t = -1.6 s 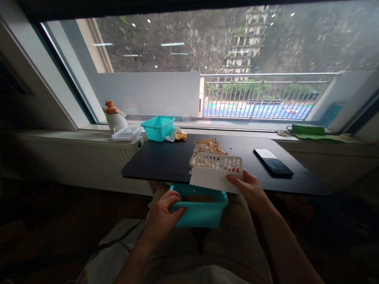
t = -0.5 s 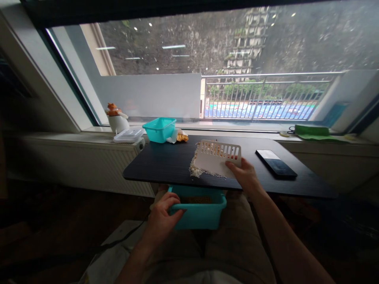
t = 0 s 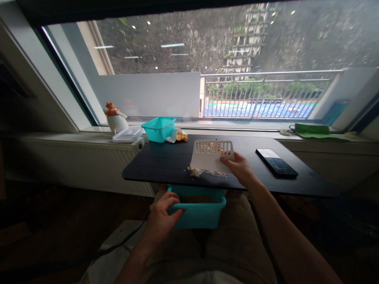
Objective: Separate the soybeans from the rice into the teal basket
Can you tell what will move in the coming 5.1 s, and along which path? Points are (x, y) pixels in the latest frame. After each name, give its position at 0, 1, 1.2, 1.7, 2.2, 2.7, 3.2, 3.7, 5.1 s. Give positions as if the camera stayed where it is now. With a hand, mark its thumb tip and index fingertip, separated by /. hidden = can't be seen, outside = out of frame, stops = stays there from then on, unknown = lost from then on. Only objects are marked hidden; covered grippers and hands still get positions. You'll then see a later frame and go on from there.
white slotted plastic scraper: (213, 156) (210, 157) (206, 157) (191, 166) (217, 159) (212, 159) (212, 162) (213, 162) (234, 175)
teal plastic basket: (196, 207) (194, 206) (192, 207) (172, 206) (193, 210) (193, 210) (193, 210) (193, 209) (213, 212)
left hand: (181, 207)/(182, 208) (179, 206)/(179, 207) (177, 206)/(177, 207) (157, 208)/(157, 209) (177, 210)/(176, 212) (178, 209)/(177, 211) (178, 209)/(177, 211) (178, 209)/(177, 210) (197, 209)/(197, 211)
right hand: (220, 157)/(221, 155) (218, 160)/(218, 156) (215, 159)/(215, 156) (202, 168)/(202, 166) (225, 163)/(225, 160) (220, 163)/(220, 160) (221, 165)/(222, 162) (221, 166)/(221, 163) (245, 185)/(237, 179)

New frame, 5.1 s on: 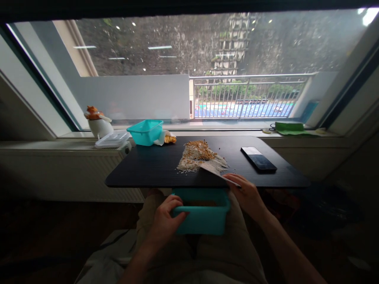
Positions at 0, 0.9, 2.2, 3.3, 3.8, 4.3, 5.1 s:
white slotted plastic scraper: (219, 174) (230, 162) (219, 160) (192, 167) (214, 163) (219, 158) (217, 175)
teal plastic basket: (201, 211) (213, 212) (203, 211) (181, 207) (183, 211) (201, 212) (203, 213)
left hand: (184, 210)/(185, 212) (198, 209)/(198, 210) (188, 210)/(188, 212) (168, 209)/(167, 209) (169, 210)/(169, 212) (185, 212)/(187, 215) (187, 214)/(187, 215)
right hand: (230, 182)/(222, 178) (239, 168)/(238, 165) (227, 165)/(228, 162) (201, 173)/(199, 171) (221, 171)/(221, 167) (225, 164)/(226, 162) (226, 180)/(228, 176)

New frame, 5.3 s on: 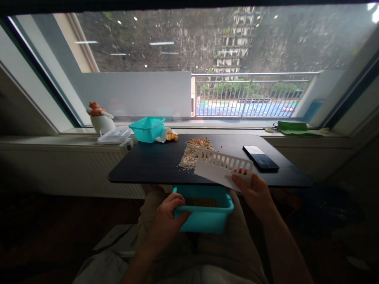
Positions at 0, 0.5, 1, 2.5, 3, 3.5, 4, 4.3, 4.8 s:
white slotted plastic scraper: (223, 170) (225, 164) (221, 162) (215, 167) (228, 161) (223, 154) (224, 157) (225, 161) (234, 172)
teal plastic basket: (203, 209) (203, 210) (202, 209) (199, 208) (200, 208) (205, 212) (208, 212) stops
left hand: (187, 210)/(187, 211) (186, 210)/(188, 213) (187, 210)/(188, 212) (184, 209)/(185, 210) (184, 209)/(185, 212) (189, 213)/(190, 216) stops
right hand: (231, 175)/(232, 172) (230, 169)/(231, 167) (227, 167)/(227, 164) (223, 172)/(223, 168) (233, 168)/(234, 164) (228, 159)/(229, 157) (230, 163)/(230, 161) (233, 166)/(233, 164) (244, 176)/(244, 174)

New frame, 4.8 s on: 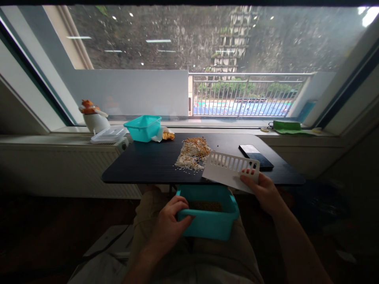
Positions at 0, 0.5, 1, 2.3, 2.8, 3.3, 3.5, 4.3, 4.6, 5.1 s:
white slotted plastic scraper: (231, 171) (224, 157) (225, 158) (224, 160) (222, 161) (219, 158) (221, 159) (225, 158) (223, 158) (205, 164)
teal plastic basket: (207, 212) (205, 212) (203, 210) hidden hidden hidden (200, 207) (203, 209) (196, 210) (190, 208)
right hand: (241, 176)/(241, 173) (231, 161)/(232, 159) (232, 161)/(232, 159) (230, 160)/(232, 161) (230, 159)/(233, 161) (227, 156)/(229, 159) (229, 158)/(230, 160) (231, 158)/(234, 158) (229, 155)/(233, 158) (212, 164)/(212, 166)

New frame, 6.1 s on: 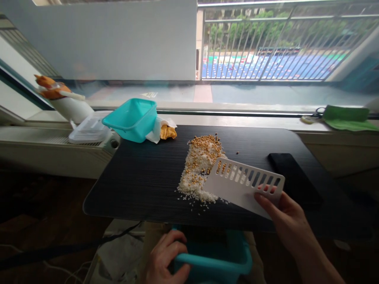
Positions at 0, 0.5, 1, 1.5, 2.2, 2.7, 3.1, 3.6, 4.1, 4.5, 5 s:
white slotted plastic scraper: (244, 186) (244, 187) (231, 190) (218, 193) (221, 219) (263, 195) (252, 192) (252, 201) (251, 200) (243, 222) (246, 183)
teal plastic basket: (211, 254) (203, 253) (204, 254) (199, 252) (204, 255) (212, 256) stops
left hand: (180, 260)/(187, 261) (175, 255)/(179, 257) (175, 256)/(180, 258) (172, 254)/(176, 257) (178, 255)/(183, 258) (183, 255)/(189, 258) (183, 257)/(189, 259) (184, 255)/(190, 258) (184, 255)/(190, 258) (185, 254)/(190, 259) (183, 256)/(189, 259)
right hand: (256, 192)/(256, 189) (257, 193)/(258, 191) (243, 199)/(242, 194) (233, 201)/(230, 197) (236, 231)/(233, 223) (269, 209)/(270, 204) (262, 202)/(260, 196) (264, 209)/(261, 203) (262, 209)/(260, 205) (260, 223)/(255, 217) (256, 189)/(256, 186)

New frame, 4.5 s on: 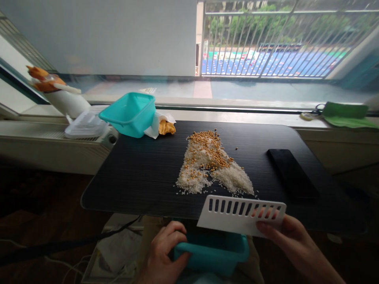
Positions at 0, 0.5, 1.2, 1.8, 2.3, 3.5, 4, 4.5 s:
white slotted plastic scraper: (241, 215) (244, 178) (244, 202) (232, 186) (240, 180) (218, 209) (240, 180) (231, 180)
teal plastic basket: (210, 249) (210, 248) (211, 248) (210, 248) (210, 248) (197, 244) (200, 245) (200, 244)
left hand: (183, 247)/(188, 251) (181, 249)/(187, 251) (183, 247)/(188, 250) (181, 249)/(187, 251) (182, 248)/(188, 250) (172, 243)/(176, 245) (174, 244)/(179, 247) (174, 244)/(179, 247)
right hand: (257, 217)/(253, 211) (254, 184)/(255, 181) (259, 206)/(256, 201) (245, 194)/(243, 188) (251, 187)/(251, 181) (234, 209)/(230, 205) (248, 190)/(247, 184) (241, 188)/(239, 183)

